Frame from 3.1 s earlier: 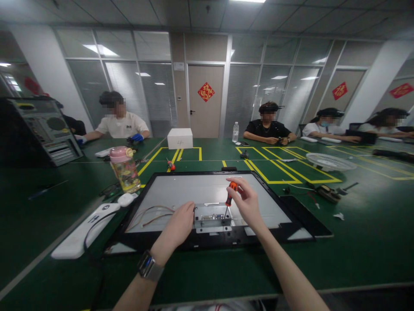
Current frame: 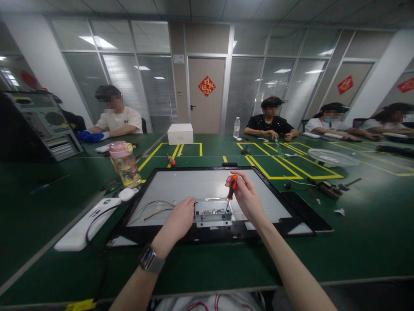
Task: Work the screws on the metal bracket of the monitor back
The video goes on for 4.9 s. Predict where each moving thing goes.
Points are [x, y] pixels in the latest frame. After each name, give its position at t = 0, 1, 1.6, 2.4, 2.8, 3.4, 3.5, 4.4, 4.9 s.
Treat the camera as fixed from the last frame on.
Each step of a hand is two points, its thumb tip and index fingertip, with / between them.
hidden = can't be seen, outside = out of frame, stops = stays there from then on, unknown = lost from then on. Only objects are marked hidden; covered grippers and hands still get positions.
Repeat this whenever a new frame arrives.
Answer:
orange and black screwdriver: [230, 194] [230, 194] [230, 196] [230, 195] [230, 196] [229, 194] [229, 194] [225, 190] [217, 195]
right hand: [237, 177]/[232, 174] [236, 180]/[229, 174] [232, 182]/[227, 177] [232, 182]/[227, 177] [230, 183]/[228, 179] [236, 179]/[230, 174] [234, 181]/[229, 177] [232, 181]/[235, 172] [221, 187]/[223, 179]

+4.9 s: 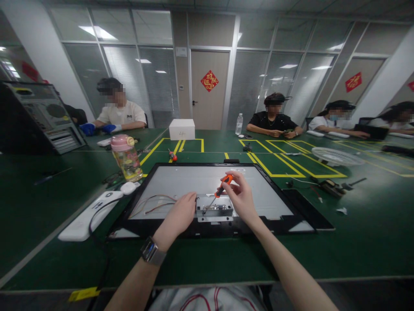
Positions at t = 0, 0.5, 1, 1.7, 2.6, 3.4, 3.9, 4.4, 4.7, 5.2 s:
orange and black screwdriver: [219, 191] [213, 194] [205, 194] [212, 194] stops
right hand: [223, 183]/[226, 175] [217, 188]/[213, 177] [205, 185]/[199, 178] [214, 181]/[208, 177] [217, 180]/[209, 173] [216, 181]/[212, 179] [215, 181]/[211, 175] [217, 180]/[212, 178] stops

